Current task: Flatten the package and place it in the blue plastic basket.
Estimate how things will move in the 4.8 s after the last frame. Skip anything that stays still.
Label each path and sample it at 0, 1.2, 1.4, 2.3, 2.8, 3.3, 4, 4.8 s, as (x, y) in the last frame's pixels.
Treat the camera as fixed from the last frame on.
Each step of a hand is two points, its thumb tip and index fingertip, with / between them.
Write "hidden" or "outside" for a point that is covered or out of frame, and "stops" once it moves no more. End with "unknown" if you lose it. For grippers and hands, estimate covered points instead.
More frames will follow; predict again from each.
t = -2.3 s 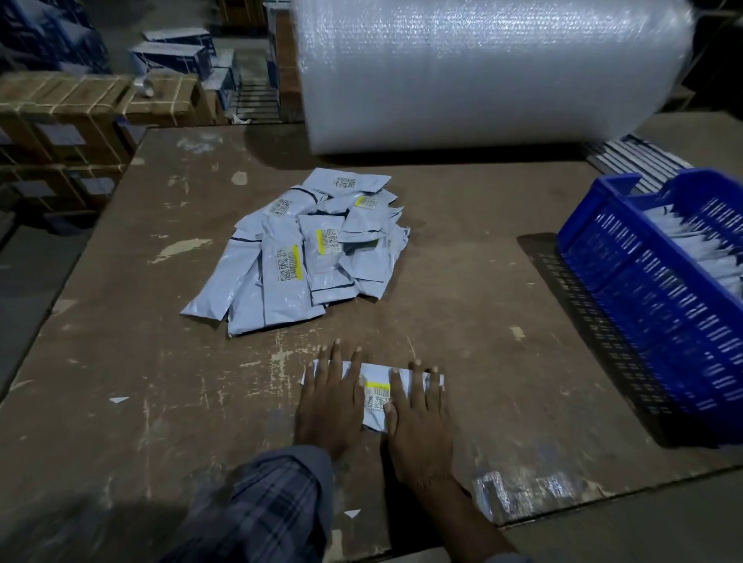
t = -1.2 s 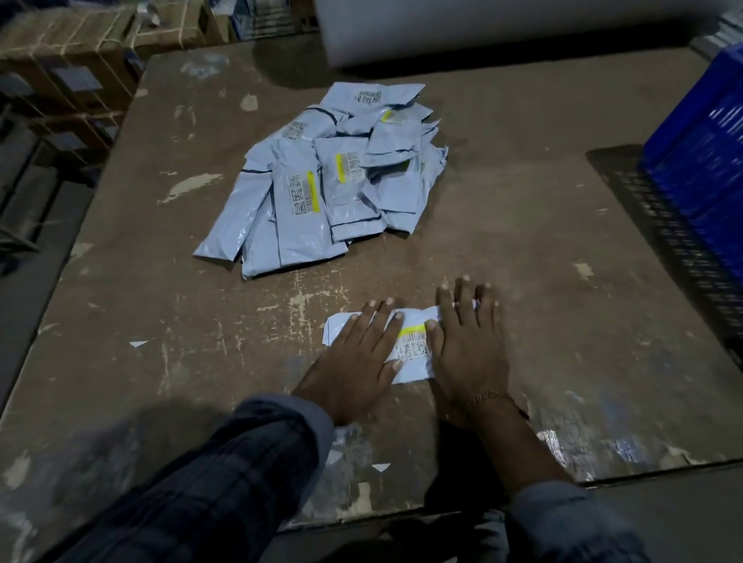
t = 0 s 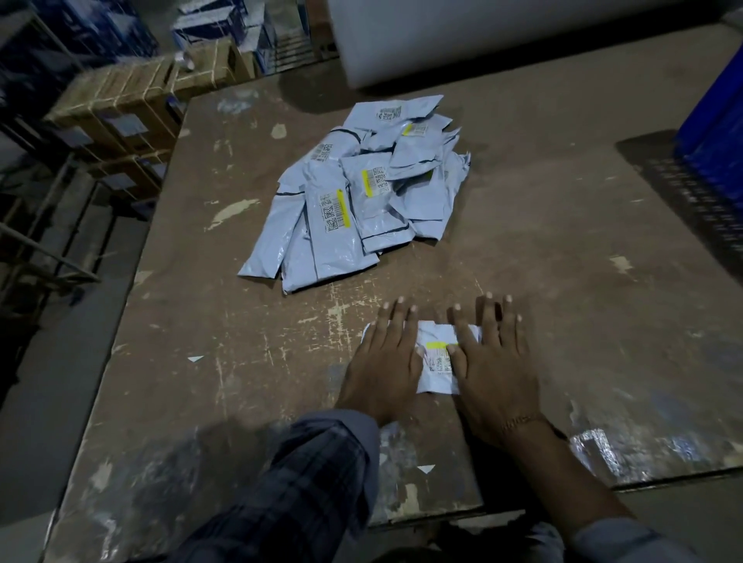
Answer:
white mailer package with yellow-striped label: (432, 356) (657, 248) outside outside outside outside outside hidden
left hand: (416, 347)/(411, 310) (512, 315)/(472, 286) (567, 299)/(543, 273) (704, 287)/(613, 252) unknown
right hand: (460, 346)/(465, 312) (689, 293)/(689, 263) outside outside outside outside outside (566, 236)/(562, 220)

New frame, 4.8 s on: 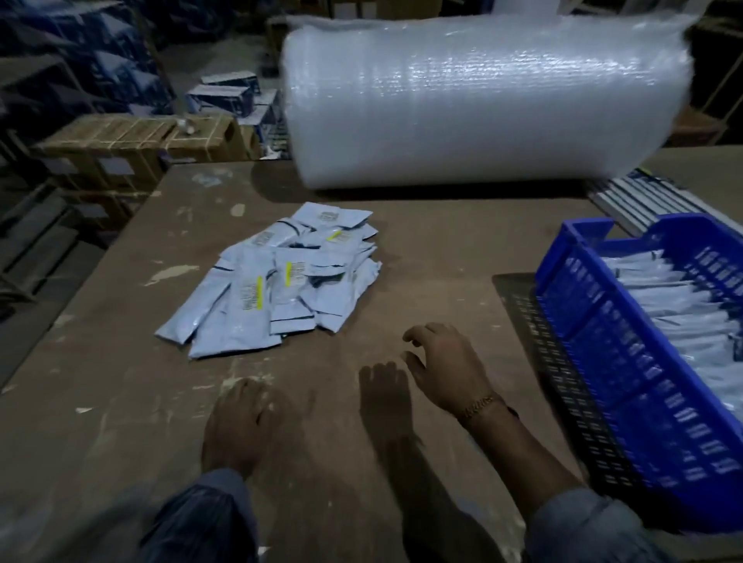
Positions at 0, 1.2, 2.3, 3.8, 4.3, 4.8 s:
white mailer package with yellow-striped label: (251, 300) (218, 311) (353, 435) stops
left hand: (264, 406)/(259, 399) (201, 402)/(206, 384) (331, 422)/(339, 390) stops
right hand: (406, 354)/(407, 340) (226, 329)/(222, 315) (362, 434)/(370, 402) stops

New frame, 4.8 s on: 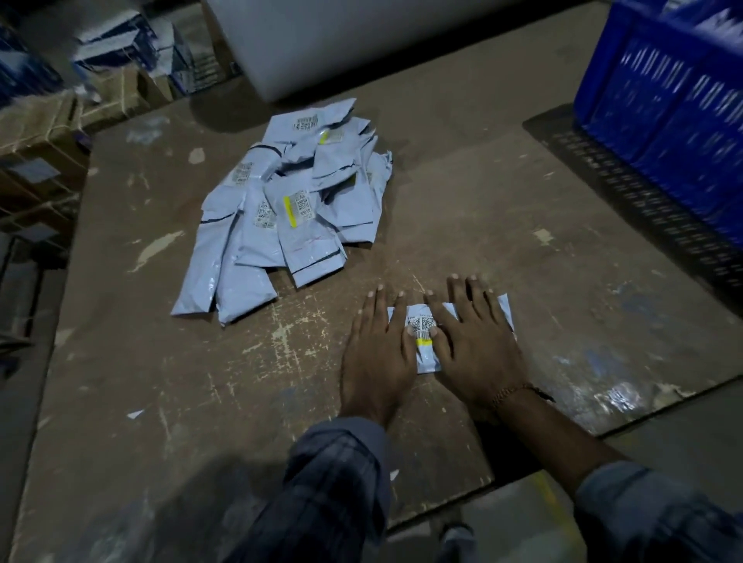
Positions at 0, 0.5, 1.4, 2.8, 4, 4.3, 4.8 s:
white mailer package with yellow-striped label: (434, 335) (433, 333) (435, 345) (461, 341) outside outside outside
left hand: (405, 326)/(398, 293) (408, 323)/(393, 294) (405, 344)/(394, 304) (405, 320)/(379, 295) (612, 207)/(551, 194) stops
right hand: (445, 328)/(438, 296) (444, 329)/(445, 298) (451, 358)/(447, 319) (471, 363)/(474, 330) outside outside outside

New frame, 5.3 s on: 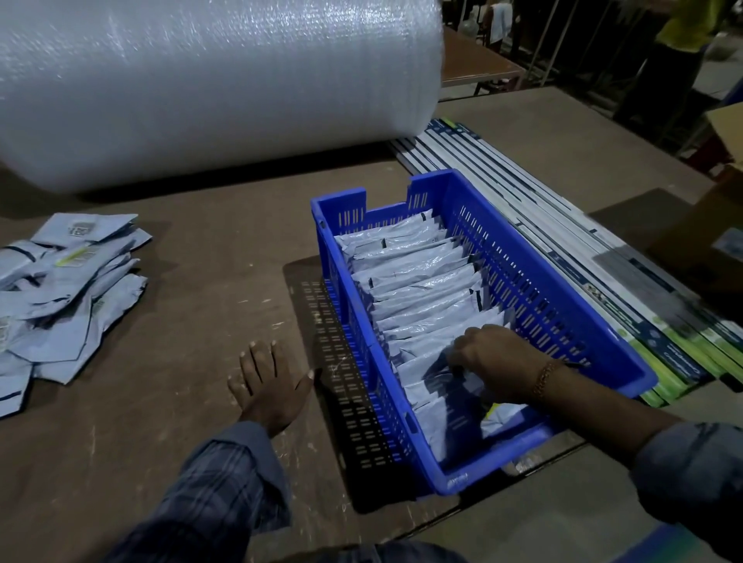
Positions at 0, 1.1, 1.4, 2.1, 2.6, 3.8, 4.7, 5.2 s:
white mailer package with yellow-striped label: (462, 412) (456, 385) (446, 387) hidden hidden hidden hidden hidden
white mailer package with yellow label and black stripe: outside outside outside outside outside (28, 508) (69, 503) (72, 501)
left hand: (312, 368)/(275, 345) (294, 377)/(272, 350) (208, 410)/(193, 397) outside outside outside (19, 499)/(12, 458) (42, 497)/(27, 451)
right hand: (474, 400)/(448, 366) (461, 360)/(455, 336) (440, 357)/(456, 333) (62, 412)/(80, 392) outside/(9, 404) (22, 511)/(31, 463) (67, 497)/(77, 459) (71, 489)/(75, 448)

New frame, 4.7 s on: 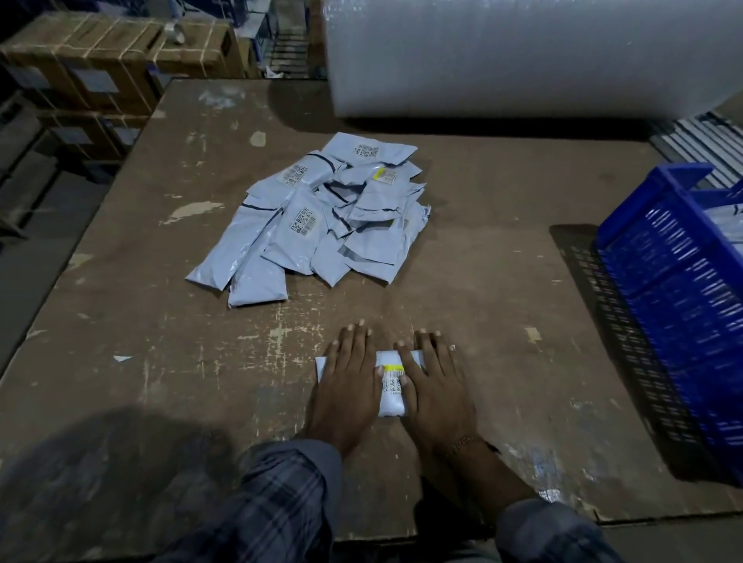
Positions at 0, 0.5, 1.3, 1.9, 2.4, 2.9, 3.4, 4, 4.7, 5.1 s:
white mailer package with yellow label and black stripe: (383, 381) (382, 380) (387, 380) (385, 383) (387, 384) (386, 388) (383, 388) (382, 394) (420, 396) (605, 349)
left hand: (376, 365)/(364, 331) (384, 369)/(373, 329) (382, 384)/(373, 344) (378, 384)/(379, 348) (377, 390)/(376, 353) (368, 394)/(370, 354) (366, 388)/(367, 349) (374, 389)/(365, 353) (366, 369)/(348, 347) (470, 366)/(442, 339)
right hand: (409, 376)/(406, 348) (407, 370)/(403, 338) (409, 372)/(408, 343) (409, 372)/(414, 340) (409, 377)/(415, 343) (408, 389)/(416, 352) (406, 397)/(411, 360) (410, 400)/(410, 367) (453, 408)/(441, 379) (628, 358)/(631, 347)

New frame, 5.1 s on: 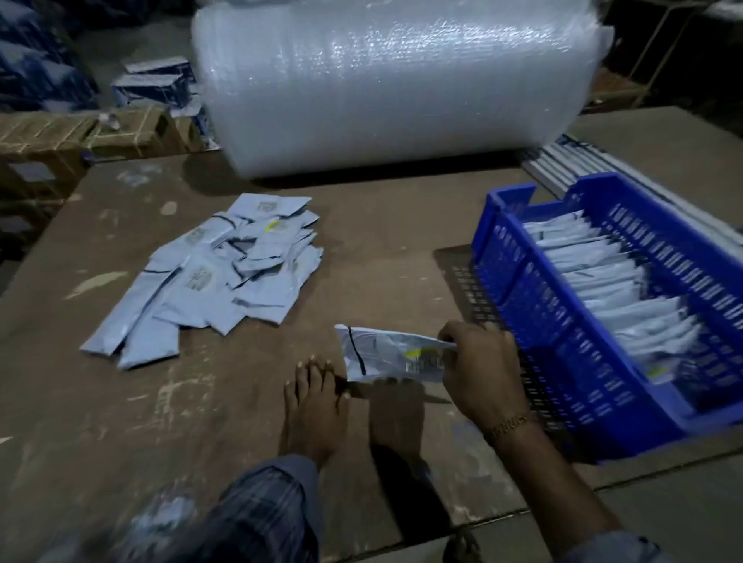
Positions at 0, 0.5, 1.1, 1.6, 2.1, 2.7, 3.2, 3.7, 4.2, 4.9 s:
white mailer package with yellow label and black stripe: (406, 355) outside (679, 369) (674, 358) (683, 366) (688, 374) (737, 363) (737, 363) hidden hidden
left hand: (343, 391)/(326, 371) (518, 266)/(516, 252) (620, 290)/(597, 280) (624, 277)/(605, 279) (623, 278)/(602, 277) (621, 280)/(602, 283) (605, 261)/(603, 264) (401, 346)/(392, 338) (209, 386)/(202, 373) (189, 394)/(196, 366)
right hand: (447, 361)/(444, 351) outside (699, 352)/(685, 339) (676, 346)/(685, 334) (698, 344)/(688, 335) (711, 348)/(695, 330) (696, 317)/(701, 300) (549, 314)/(551, 306) (324, 331)/(326, 322) (286, 282)/(282, 270)

